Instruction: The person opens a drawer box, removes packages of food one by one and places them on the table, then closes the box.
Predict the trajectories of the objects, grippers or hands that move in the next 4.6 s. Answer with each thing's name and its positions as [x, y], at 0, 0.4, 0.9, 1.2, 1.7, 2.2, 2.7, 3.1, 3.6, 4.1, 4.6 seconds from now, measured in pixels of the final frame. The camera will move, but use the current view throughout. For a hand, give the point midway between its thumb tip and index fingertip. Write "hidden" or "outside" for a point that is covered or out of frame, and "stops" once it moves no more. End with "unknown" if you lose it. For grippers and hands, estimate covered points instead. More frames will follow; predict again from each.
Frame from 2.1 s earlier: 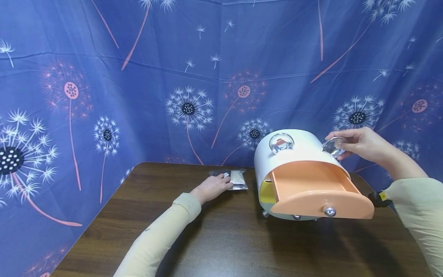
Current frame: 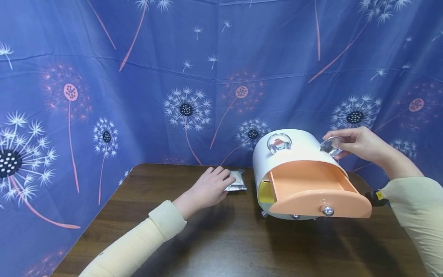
left hand: [235, 187] [240, 185] [248, 184] [253, 183] [268, 181] [288, 190] [307, 198] [324, 207] [333, 215] [341, 222] [345, 221]

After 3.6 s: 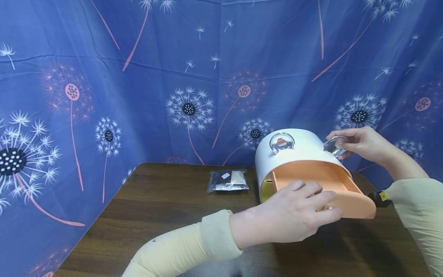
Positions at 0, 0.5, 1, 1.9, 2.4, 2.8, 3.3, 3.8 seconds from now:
peach drawer: [323, 189] [323, 189] [318, 190] [318, 189] [316, 185] [313, 181] [312, 177] [311, 175]
left hand: [338, 215] [347, 223] [351, 222] [347, 220] [344, 214] [342, 207] [340, 200] [335, 198]

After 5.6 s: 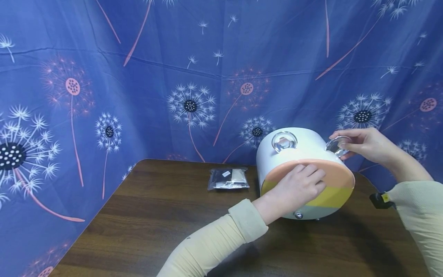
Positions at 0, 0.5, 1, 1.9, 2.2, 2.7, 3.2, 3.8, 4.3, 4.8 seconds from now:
yellow drawer: [323, 197] [323, 197] [323, 197] [323, 197] [323, 197] [308, 195] stops
left hand: [326, 185] [325, 189] [326, 197] [319, 205] stops

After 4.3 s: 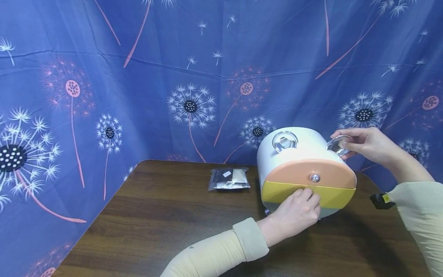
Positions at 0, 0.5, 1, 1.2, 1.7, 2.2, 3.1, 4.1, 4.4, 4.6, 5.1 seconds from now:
yellow drawer: [309, 195] [309, 196] [310, 197] [310, 197] [310, 196] [310, 196] [312, 199] [316, 207] [317, 209] stops
left hand: [320, 203] [322, 203] [321, 203] [322, 203] [320, 203] [321, 202] [323, 208] [332, 223] [334, 228] [335, 232] [333, 232]

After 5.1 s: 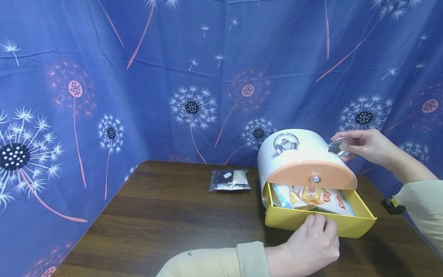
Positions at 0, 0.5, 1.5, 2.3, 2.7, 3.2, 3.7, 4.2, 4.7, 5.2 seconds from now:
white and blue snack pouch: [313, 199] [313, 199] [313, 199] [313, 199] [313, 199] [313, 199] [313, 199] [313, 199] [334, 202] [335, 200]
left hand: [335, 234] [336, 235] [339, 240] [344, 233] [338, 213] [330, 211] [336, 214] [338, 220] [334, 221] [331, 213]

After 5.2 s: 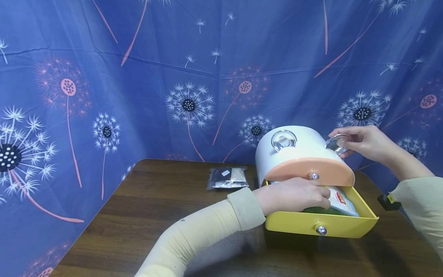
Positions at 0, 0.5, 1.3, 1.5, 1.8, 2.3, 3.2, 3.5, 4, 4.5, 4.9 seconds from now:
white and blue snack pouch: [332, 199] [332, 196] [332, 194] [331, 195] [330, 196] [333, 195] [333, 194] [324, 185] [289, 172] [268, 169] [253, 167]
left hand: [329, 210] [330, 206] [332, 199] [334, 198] [338, 192] [343, 195] [337, 184] [333, 173] [301, 162] [272, 158] [255, 157]

